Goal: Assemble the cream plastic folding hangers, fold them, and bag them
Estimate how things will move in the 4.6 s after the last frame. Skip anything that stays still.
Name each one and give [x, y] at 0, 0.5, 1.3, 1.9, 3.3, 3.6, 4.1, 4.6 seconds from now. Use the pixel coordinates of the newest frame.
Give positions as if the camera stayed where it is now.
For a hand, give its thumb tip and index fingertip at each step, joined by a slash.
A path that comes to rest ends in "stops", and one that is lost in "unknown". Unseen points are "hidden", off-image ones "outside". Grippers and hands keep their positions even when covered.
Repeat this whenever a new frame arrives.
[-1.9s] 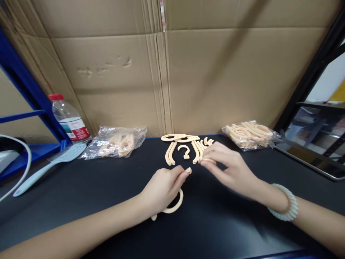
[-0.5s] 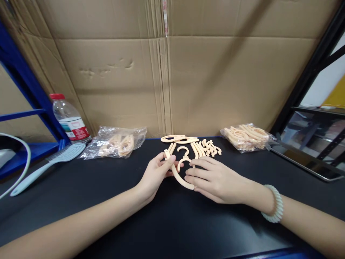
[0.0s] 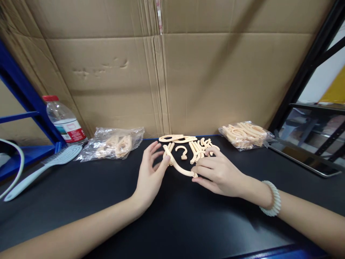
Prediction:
cream hanger arm: [177, 166] [182, 175] [172, 176] [163, 163] [163, 149] [161, 150] [160, 155] [160, 155]
cream hanger hook: [195, 173] [194, 177] [193, 186] [193, 179] [178, 149] [182, 149] stops
cream folding hanger: [170, 137] [170, 137] [170, 137] [170, 137] [170, 137] [170, 137] [170, 139] [173, 131]
left hand: [168, 156]/[159, 143] [187, 181]/[190, 178] [183, 182]/[186, 189] [179, 181]/[184, 191] [165, 165]/[171, 166] [164, 166]/[169, 167] [176, 186]/[180, 189] [175, 186]/[179, 188]
right hand: [195, 177]/[195, 176] [195, 181]/[195, 182] [190, 191]/[194, 189] [191, 186]/[191, 185] [179, 159]/[178, 160] [185, 138]/[182, 140] [178, 140]/[173, 132] [180, 129]/[174, 125]

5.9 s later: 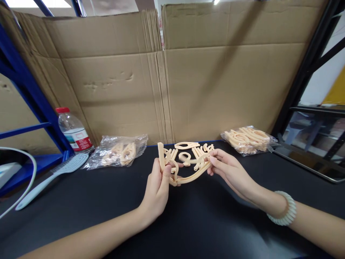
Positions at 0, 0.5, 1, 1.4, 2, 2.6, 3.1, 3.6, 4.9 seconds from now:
cream folding hanger: [178, 175] [184, 177] [180, 201] [178, 208] [177, 206] [168, 186] [179, 188] stops
small cream hanger clip: hidden [218, 136] [216, 169] [220, 183] [239, 203] [216, 142] hidden hidden hidden
left hand: [170, 164]/[173, 165] [179, 169]/[182, 172] [193, 181]/[192, 182] [192, 187]/[191, 199] [193, 183]/[189, 200] [180, 168]/[185, 169] [183, 172]/[185, 164] [181, 169]/[186, 164] [181, 170]/[185, 164]
right hand: [208, 158]/[208, 160] [211, 155]/[212, 153] [197, 179]/[197, 178] [202, 185]/[197, 191] [211, 188]/[200, 194] [219, 147]/[214, 145] [204, 165]/[193, 157] [210, 158]/[202, 153] [191, 207]/[183, 198]

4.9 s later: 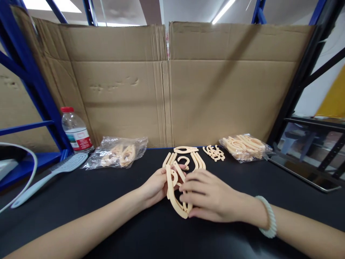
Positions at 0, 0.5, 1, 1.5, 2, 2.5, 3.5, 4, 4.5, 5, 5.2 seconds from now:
cream folding hanger: [178, 191] [184, 185] [182, 182] [179, 180] [180, 181] [181, 181] [181, 184] [179, 187] [180, 182] [177, 193] [177, 195]
cream hanger arm: hidden hidden [202, 167] [208, 167] [208, 160] [205, 162] stops
small cream hanger clip: hidden hidden hidden hidden hidden hidden hidden hidden [203, 184] [212, 201] [213, 203]
left hand: [181, 173]/[185, 168] [189, 177]/[190, 172] [184, 170]/[187, 169] [182, 167]/[184, 173] [183, 167]/[186, 174] [183, 168]/[187, 173] [184, 171]/[185, 177] [184, 174]/[185, 173] [180, 174]/[183, 171] [184, 185]/[182, 187] [186, 187]/[181, 193]
right hand: [190, 209]/[182, 200] [190, 205]/[186, 199] [194, 187]/[194, 190] [197, 184]/[200, 193] [210, 167]/[208, 170] [212, 167]/[206, 172] [191, 203]/[190, 199] [195, 183]/[186, 175] [196, 169]/[193, 167] [193, 181]/[193, 196] [191, 184]/[194, 201]

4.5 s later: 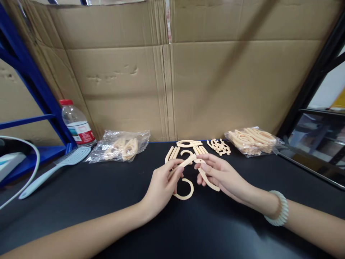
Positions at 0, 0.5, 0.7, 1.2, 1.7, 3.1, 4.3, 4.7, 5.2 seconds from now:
cream folding hanger: [182, 176] [179, 188] [179, 189] [172, 199] [168, 194] [186, 176] [173, 168] [165, 149] [165, 159]
small cream hanger clip: [208, 180] [217, 198] [218, 200] [196, 187] [218, 145] hidden hidden hidden hidden
cream hanger hook: hidden hidden hidden hidden hidden [200, 185] [196, 191] [198, 176] [198, 165]
left hand: [183, 168]/[186, 165] [187, 180]/[185, 181] [189, 182]/[184, 188] [184, 182]/[182, 191] [186, 166]/[184, 175] [184, 171]/[183, 158] [188, 188]/[187, 194] [162, 161]/[172, 165] [163, 167]/[171, 162]
right hand: [200, 164]/[196, 162] [197, 176]/[196, 192] [194, 179]/[198, 197] [195, 189]/[205, 202] [217, 146]/[211, 148] [198, 188]/[198, 186] [193, 195]/[198, 198] [196, 181]/[194, 181] [197, 170]/[192, 168]

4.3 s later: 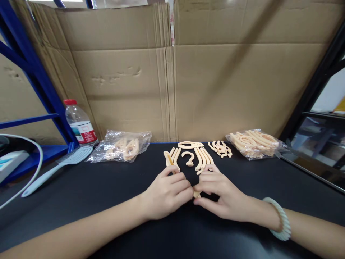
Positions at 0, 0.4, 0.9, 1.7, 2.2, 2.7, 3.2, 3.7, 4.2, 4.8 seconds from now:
cream folding hanger: [175, 169] [167, 150] [167, 160] hidden hidden hidden [163, 160] stops
cream folding hanger: [190, 145] [190, 145] [190, 145] [190, 145] [187, 143] [196, 133] [198, 182] [206, 197] stops
cream hanger hook: [197, 194] [200, 178] [200, 167] [188, 154] [188, 154] [188, 154] [188, 154] [188, 154] [188, 154] [186, 146]
bunch of cream hanger arms: hidden hidden hidden [202, 160] [202, 160] [202, 160] [202, 160] [199, 154] [199, 145] [201, 147]
left hand: [190, 190]/[189, 196] [164, 162]/[173, 166] [164, 168]/[172, 163] [173, 176]/[178, 174] [173, 175]/[178, 174] [172, 173]/[178, 172] [195, 182]/[196, 176] [198, 188]/[196, 196] stops
right hand: [195, 198]/[199, 201] [198, 183]/[196, 183] [199, 172]/[194, 170] [195, 145]/[192, 143] [188, 143]/[189, 141] [200, 135]/[197, 132] [200, 173]/[194, 165] [195, 170]/[193, 154] [195, 153]/[193, 146] [185, 156]/[187, 156]

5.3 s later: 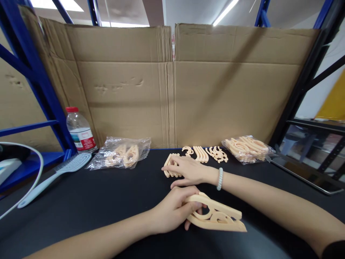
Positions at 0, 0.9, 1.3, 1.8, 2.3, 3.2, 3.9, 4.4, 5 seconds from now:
cream folding hanger: [215, 214] [191, 179] [185, 177] [185, 191] [181, 207] [178, 191] [179, 190] [186, 186] [186, 184]
bunch of cream hanger arms: [171, 165] [178, 155] stops
small cream hanger clip: hidden hidden [193, 164] [211, 163] [217, 176] [225, 148] [217, 149] hidden hidden
left hand: [205, 203]/[203, 211] [188, 173]/[187, 178] [179, 165]/[176, 170] [192, 172]/[195, 177] [196, 186]/[193, 203] [186, 174]/[190, 169] [184, 173]/[188, 166] [190, 168]/[193, 172] [191, 171]/[188, 181]
right hand: [171, 188]/[164, 170] [202, 166]/[199, 178] [203, 167]/[201, 172] [204, 170]/[205, 170] [200, 183]/[199, 188] [223, 148]/[217, 151] [215, 150]/[212, 148] [193, 196]/[194, 198] [200, 190]/[199, 198]

